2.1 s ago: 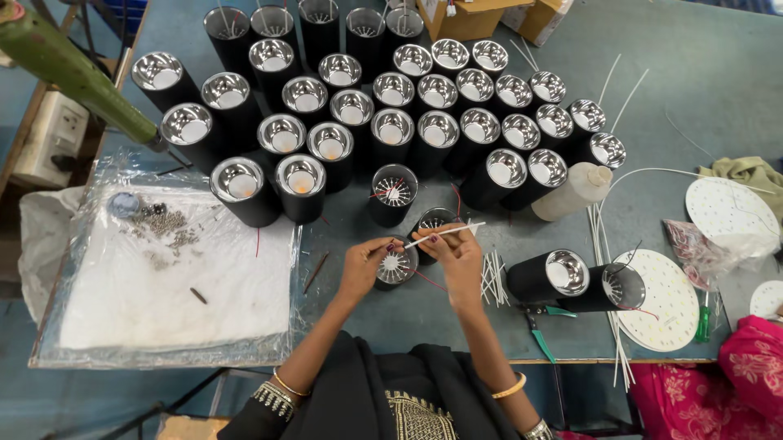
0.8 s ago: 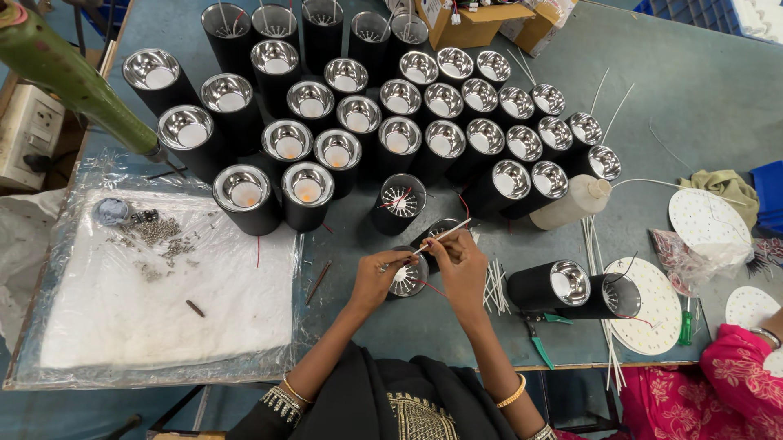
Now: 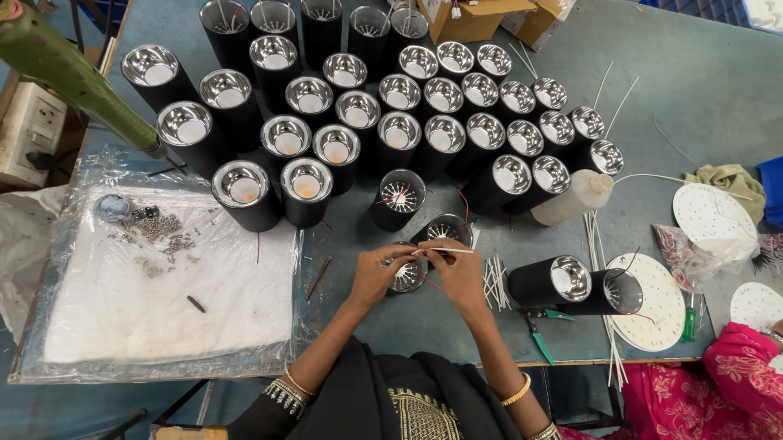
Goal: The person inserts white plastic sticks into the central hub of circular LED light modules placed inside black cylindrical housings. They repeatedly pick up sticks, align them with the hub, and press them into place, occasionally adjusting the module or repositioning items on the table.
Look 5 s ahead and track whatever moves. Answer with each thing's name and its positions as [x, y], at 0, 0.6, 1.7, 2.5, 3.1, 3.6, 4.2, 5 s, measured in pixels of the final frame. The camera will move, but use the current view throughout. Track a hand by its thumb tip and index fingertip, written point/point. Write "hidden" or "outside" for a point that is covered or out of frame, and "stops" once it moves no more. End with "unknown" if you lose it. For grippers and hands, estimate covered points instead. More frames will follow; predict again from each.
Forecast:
white plastic stick: [443, 251] [429, 248] [418, 242] [408, 252] hidden hidden hidden hidden
left hand: [409, 259]/[414, 249] [404, 263]/[405, 255] [395, 262]/[400, 259] [387, 271]/[386, 262] [373, 266]/[374, 255] [394, 264]/[392, 256] [417, 307]/[423, 284] [415, 279]/[424, 273]
right hand: [428, 250]/[422, 244] [417, 251]/[418, 250] [405, 253]/[410, 253] [398, 267]/[396, 261] [386, 266]/[388, 262] [400, 262]/[400, 256] [480, 296]/[483, 295] [475, 285]/[471, 280]

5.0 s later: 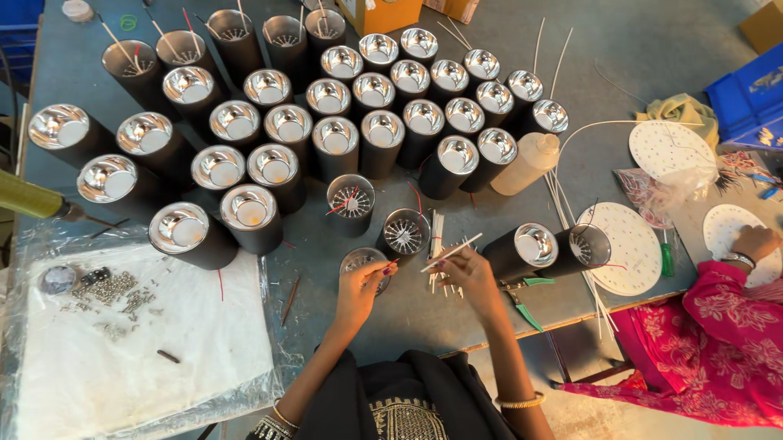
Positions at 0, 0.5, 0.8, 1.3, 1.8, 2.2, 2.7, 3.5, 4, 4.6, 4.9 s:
white plastic stick: [451, 253] [422, 248] [419, 255] [399, 264] [391, 254] [393, 255] [396, 263] [399, 258] [393, 261] [392, 266] [386, 262]
left hand: [383, 271]/[391, 263] [380, 270]/[388, 260] [380, 269]/[390, 260] [383, 270]/[389, 259] [377, 272]/[380, 266] [380, 273]/[381, 268] [376, 275]/[382, 271] [376, 274]/[377, 274] [378, 274]/[379, 271] stops
right hand: [444, 263]/[440, 259] [412, 257]/[409, 247] [407, 259]/[402, 251] [392, 266]/[389, 263] [379, 264]/[394, 266] [387, 265]/[384, 259] [381, 263]/[393, 273] [380, 260]/[396, 268] [385, 264]/[390, 262] [385, 266]/[386, 262] [378, 265]/[391, 264]

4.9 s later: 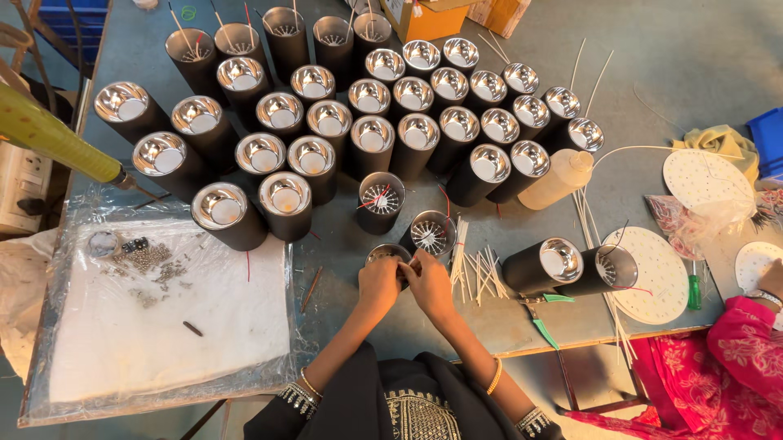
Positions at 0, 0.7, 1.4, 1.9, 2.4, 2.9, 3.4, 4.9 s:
black cylindrical housing with finned hub: [388, 266] [389, 264] [364, 261] [332, 261] stops
black cylindrical housing with finned hub: [428, 235] [428, 235] [428, 235] [428, 235] [422, 241] [423, 280] stops
white plastic stick: [410, 263] [411, 279] hidden hidden [356, 262] stops
white plastic stick: hidden hidden hidden hidden [493, 250] [486, 263] [475, 251] [442, 263]
left hand: [399, 276]/[401, 267] [403, 276]/[400, 274] [379, 284]/[377, 276] [383, 274]/[381, 263] [430, 267]/[430, 264] [431, 282]/[425, 261] [425, 272]/[428, 265] [421, 284]/[420, 273]
right hand: [401, 264]/[415, 265] [410, 280]/[409, 275] [491, 277]/[492, 273] [486, 279]/[490, 278] [480, 261]/[475, 258] [466, 275]/[463, 265] [453, 262]/[450, 255] [436, 268]/[433, 265]

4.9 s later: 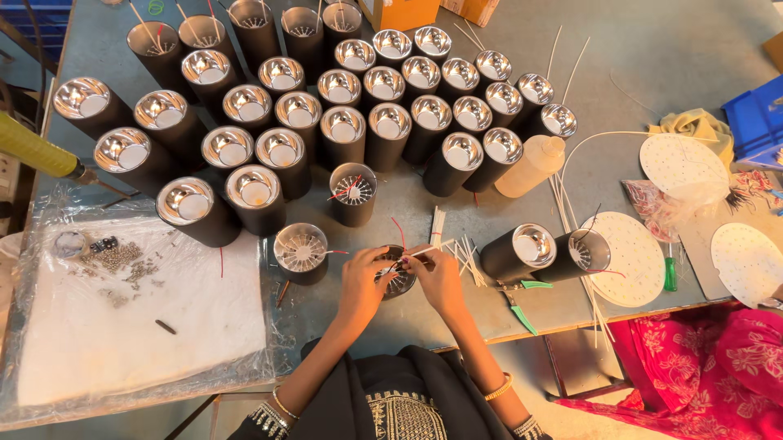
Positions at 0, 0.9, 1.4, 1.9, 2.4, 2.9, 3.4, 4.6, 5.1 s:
white plastic stick: [415, 253] [385, 262] [374, 274] hidden hidden hidden hidden hidden hidden
white plastic stick: hidden hidden hidden hidden hidden [479, 241] [458, 220] [445, 234] [429, 251]
left hand: [394, 275]/[393, 264] [373, 282]/[369, 278] [369, 284]/[373, 276] [392, 250]/[379, 233] [416, 246]/[418, 239] [406, 245]/[415, 237] [405, 246]/[416, 238] [413, 251]/[418, 244] [408, 263]/[409, 256]
right hand: [409, 258]/[406, 255] [379, 273]/[376, 270] [372, 278]/[371, 274] [447, 270]/[456, 288] [446, 269]/[447, 279] [454, 244]/[450, 242] [436, 233]/[439, 226] [433, 242]/[429, 237] [414, 260]/[415, 253]

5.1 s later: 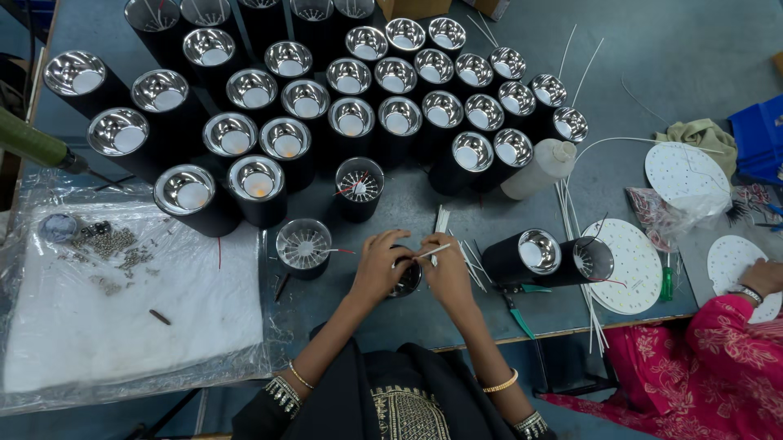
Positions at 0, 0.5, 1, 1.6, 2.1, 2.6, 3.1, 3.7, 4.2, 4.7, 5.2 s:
white plastic stick: [432, 252] [428, 253] [421, 256] [409, 261] [410, 268] hidden hidden hidden hidden hidden hidden
white plastic stick: hidden hidden hidden hidden hidden hidden hidden hidden [451, 262] [451, 245] [448, 247]
left hand: [410, 262]/[411, 256] [410, 267]/[411, 258] [404, 270]/[405, 265] [406, 271]/[408, 265] [404, 269]/[408, 265] [409, 267]/[409, 262] [425, 264]/[428, 251] [426, 260]/[433, 249] [429, 261]/[436, 251] stops
right hand: [417, 261]/[418, 253] [410, 263]/[415, 259] [411, 266]/[413, 264] [411, 262]/[413, 263] [410, 267]/[412, 265] [414, 265]/[426, 249] [456, 279]/[458, 273] [450, 270]/[453, 268] [448, 257]/[452, 260] [455, 243]/[451, 237] [454, 243]/[450, 241]

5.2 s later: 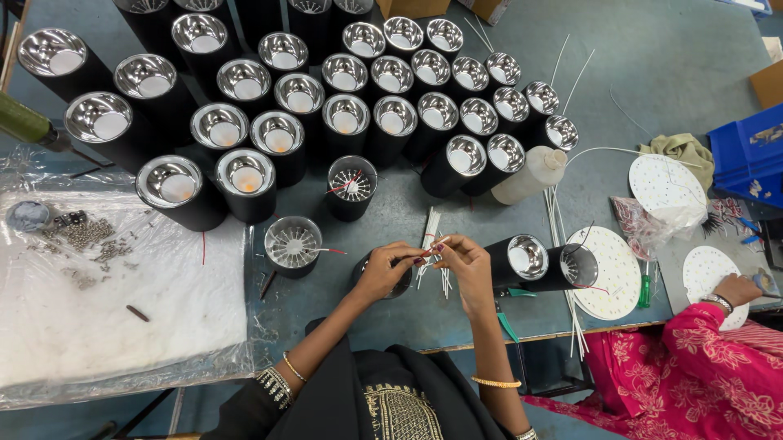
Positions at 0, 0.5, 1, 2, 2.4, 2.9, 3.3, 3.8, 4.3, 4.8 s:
white plastic stick: [434, 249] [432, 253] [423, 259] [404, 267] stops
left hand: [412, 261]/[425, 252] [414, 262]/[423, 253] [419, 264]/[422, 243] [442, 351]/[459, 320] [449, 390]/[464, 345] [462, 415]/[462, 357] [472, 409]/[463, 372] [476, 409]/[470, 368] [473, 406]/[462, 373] [478, 397]/[461, 372]
right hand: [441, 246]/[437, 244] [434, 252]/[432, 249] [425, 256]/[423, 255] [507, 394]/[475, 393] [438, 422]/[446, 422] [436, 429]/[447, 428] [438, 437]/[452, 434] outside/[448, 437] outside/[446, 437] outside/[438, 435]

